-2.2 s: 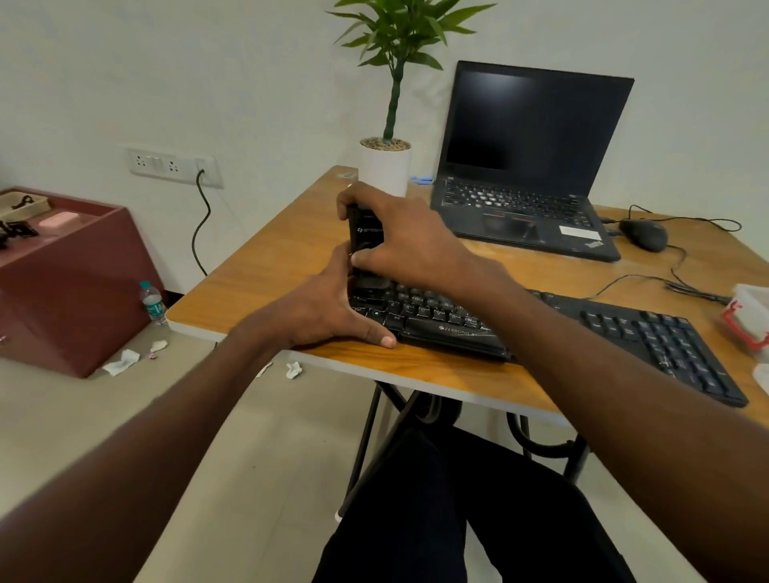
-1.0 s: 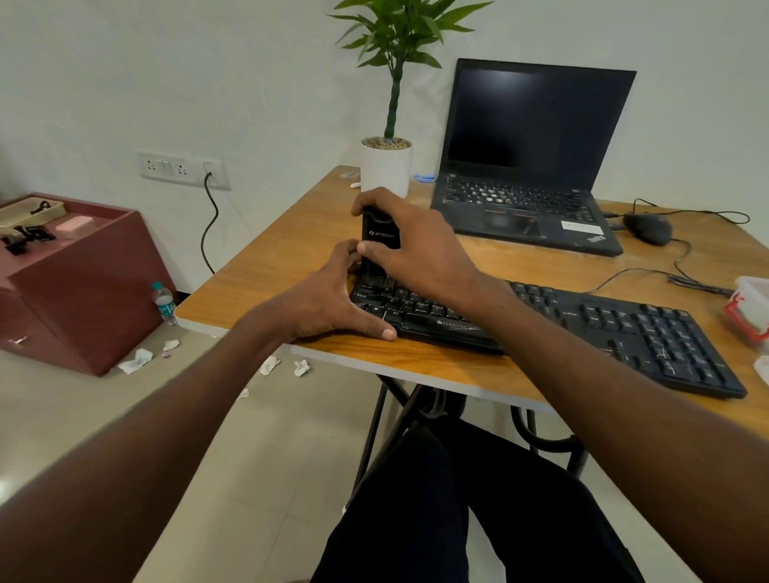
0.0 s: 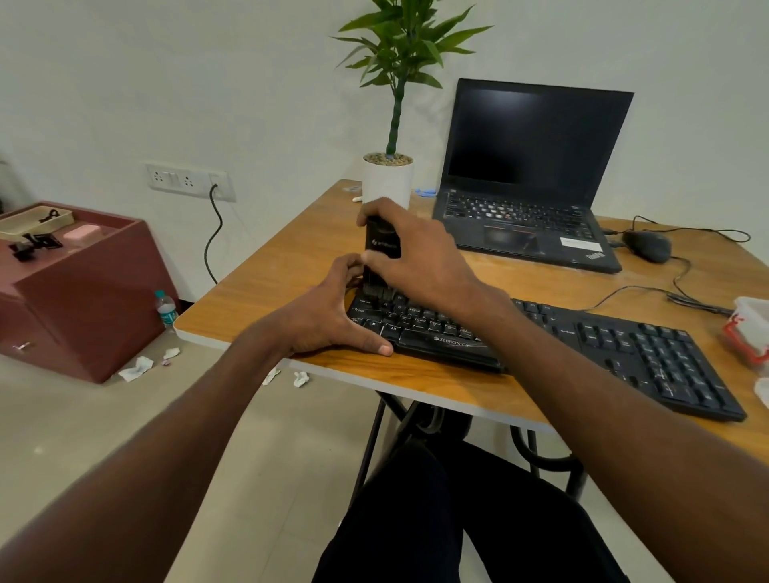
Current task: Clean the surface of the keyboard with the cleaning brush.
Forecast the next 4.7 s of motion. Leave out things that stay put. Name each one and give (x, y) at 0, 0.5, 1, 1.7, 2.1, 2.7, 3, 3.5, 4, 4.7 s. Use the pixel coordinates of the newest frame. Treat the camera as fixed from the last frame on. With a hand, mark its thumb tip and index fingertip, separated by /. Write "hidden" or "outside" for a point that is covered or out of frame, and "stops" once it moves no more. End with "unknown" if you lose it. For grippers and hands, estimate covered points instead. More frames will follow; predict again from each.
black cleaning brush: (381, 251) (391, 259) (416, 270) (423, 271) (440, 270) (445, 269) (453, 268) (467, 284) (473, 280) (507, 285)
right hand: (369, 255)/(364, 222) (373, 256)/(368, 227) (392, 264)/(389, 240) (405, 275)/(397, 249) (432, 267)/(427, 244) (426, 273)/(420, 248) (437, 272)/(430, 252) (449, 278)/(445, 262) (452, 282)/(448, 266) (481, 280)/(478, 261)

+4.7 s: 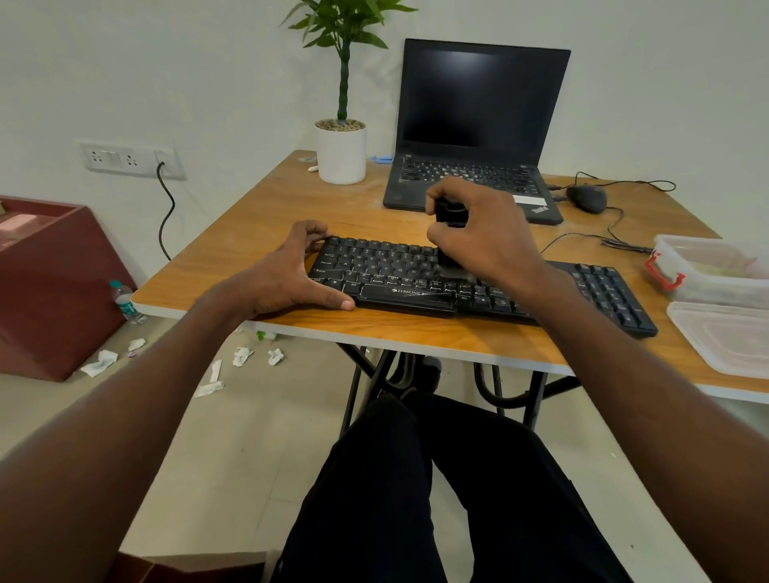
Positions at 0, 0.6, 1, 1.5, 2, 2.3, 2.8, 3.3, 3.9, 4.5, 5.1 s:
black cleaning brush: (452, 233) (468, 247) (461, 237) (513, 240) (499, 241) (533, 249) (544, 249) (516, 253) (587, 236) (624, 260) (617, 260)
left hand: (348, 307)/(330, 230) (348, 307)/(332, 226) (364, 264)/(343, 228) (432, 312)/(415, 271) (435, 311)/(416, 266) (435, 311)/(415, 267) (435, 311)/(413, 269) (435, 312)/(413, 271) (440, 301)/(415, 264) (527, 311)/(495, 272) (527, 314)/(492, 281)
right hand: (429, 230)/(424, 212) (455, 237)/(454, 225) (444, 236)/(446, 208) (487, 233)/(492, 204) (482, 246)/(483, 223) (511, 248)/(517, 218) (530, 244)/(539, 212) (501, 255)/(497, 227) (583, 221)/(624, 196) (622, 244)/(633, 213) (597, 257)/(611, 226)

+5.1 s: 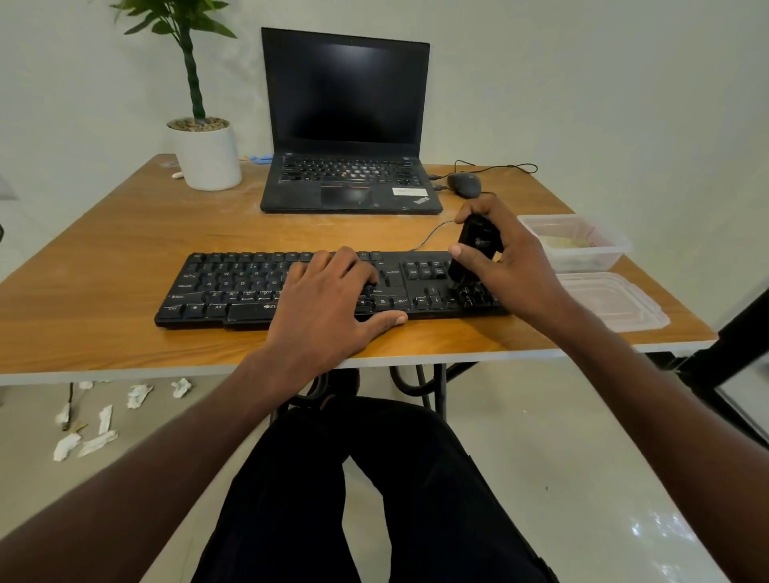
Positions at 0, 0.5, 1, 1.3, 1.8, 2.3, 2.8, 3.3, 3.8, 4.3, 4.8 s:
black cleaning brush: (475, 246) (515, 242) (490, 234) (486, 242) (490, 253) (490, 255) (471, 256) (478, 246) (484, 257) (476, 266) (508, 279)
right hand: (458, 246)/(465, 215) (496, 236)/(499, 211) (472, 232)/(480, 205) (466, 245)/(466, 221) (469, 254)/(464, 233) (468, 250)/(469, 231) (454, 254)/(456, 236) (457, 248)/(460, 234) (457, 243)/(463, 230) (453, 265)/(464, 250) (487, 274)/(499, 262)

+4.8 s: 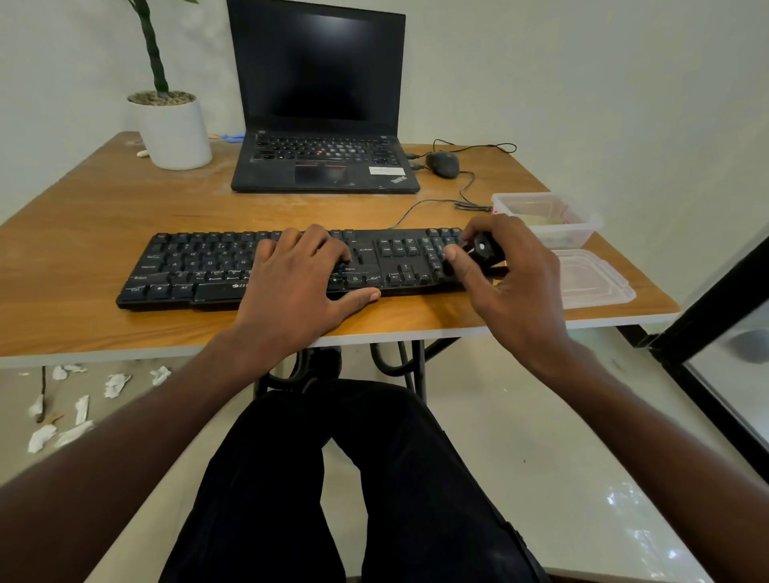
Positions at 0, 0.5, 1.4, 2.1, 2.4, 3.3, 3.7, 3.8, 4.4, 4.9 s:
black cleaning brush: (477, 254) (477, 233) (503, 218) (405, 239) (408, 240) (426, 227) (414, 239) (426, 235) (414, 224) (424, 228)
right hand: (456, 249)/(468, 237) (470, 217)/(479, 195) (507, 210)/(497, 194) (391, 238)/(380, 195) (390, 246)/(383, 202) (411, 232)/(407, 195) (414, 238)/(401, 208) (422, 232)/(409, 203) (417, 227)/(404, 194) (422, 228)/(401, 203)

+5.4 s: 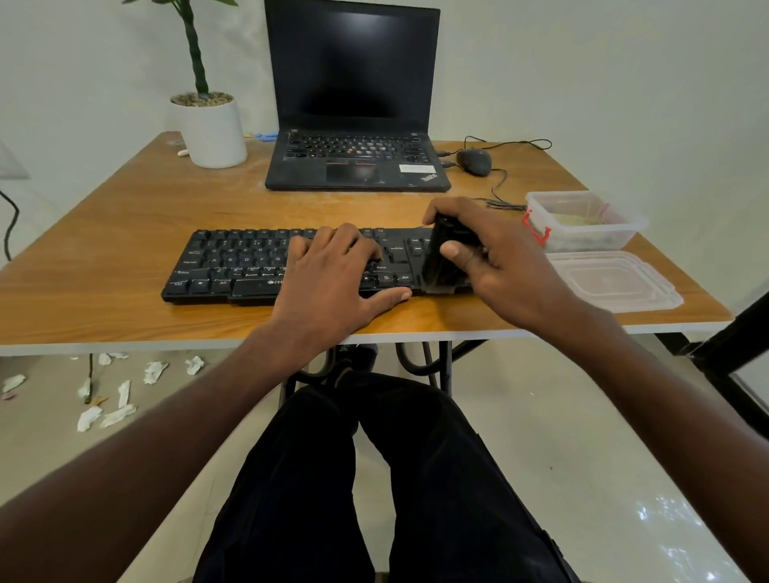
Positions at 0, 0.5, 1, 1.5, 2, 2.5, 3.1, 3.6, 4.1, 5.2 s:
black cleaning brush: (448, 252) (410, 240) (226, 209) (181, 227) (149, 234) (184, 222) (215, 225) (210, 223) (237, 239) (292, 235)
left hand: (408, 286)/(377, 257) (324, 234)/(308, 223) (198, 315)/(196, 227) (205, 303)/(203, 240) (207, 303)/(198, 239) (205, 303)/(198, 233) (197, 306)/(199, 231) (204, 298)/(201, 229) stops
right hand: (449, 246)/(429, 217) (413, 214)/(412, 179) (229, 219)/(201, 151) (174, 221)/(132, 176) (157, 239)/(90, 187) (169, 231)/(124, 186) (210, 236)/(166, 193) (200, 226)/(164, 175) (244, 243)/(195, 215) (300, 242)/(255, 216)

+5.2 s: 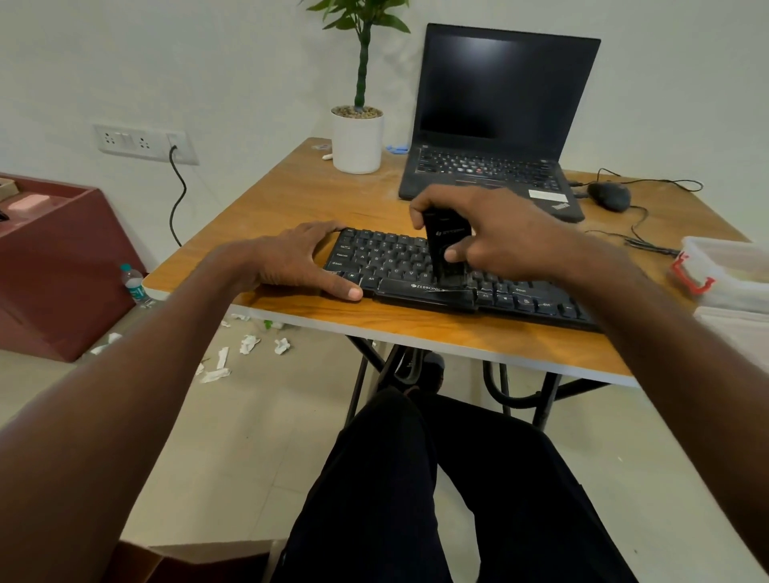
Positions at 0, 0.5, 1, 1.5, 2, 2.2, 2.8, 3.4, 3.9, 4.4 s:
black cleaning brush: (448, 245) (491, 252) (466, 238) (509, 241) (529, 252) (533, 254) (541, 257) (578, 276) (428, 239) (340, 237)
left hand: (356, 294)/(348, 230) (357, 293)/(348, 230) (357, 294)/(350, 230) (371, 271)/(356, 219) (410, 315)/(405, 224) (412, 315)/(405, 224) (410, 315)/(403, 229) (406, 317)/(401, 229) (337, 307)/(347, 225) (339, 304)/(349, 232)
right hand: (452, 252)/(421, 223) (485, 256)/(453, 227) (471, 252)/(445, 205) (503, 252)/(490, 202) (520, 261)/(497, 217) (525, 263)/(507, 222) (539, 272)/(526, 224) (557, 279)/(541, 243) (416, 235)/(413, 179) (327, 237)/(297, 193)

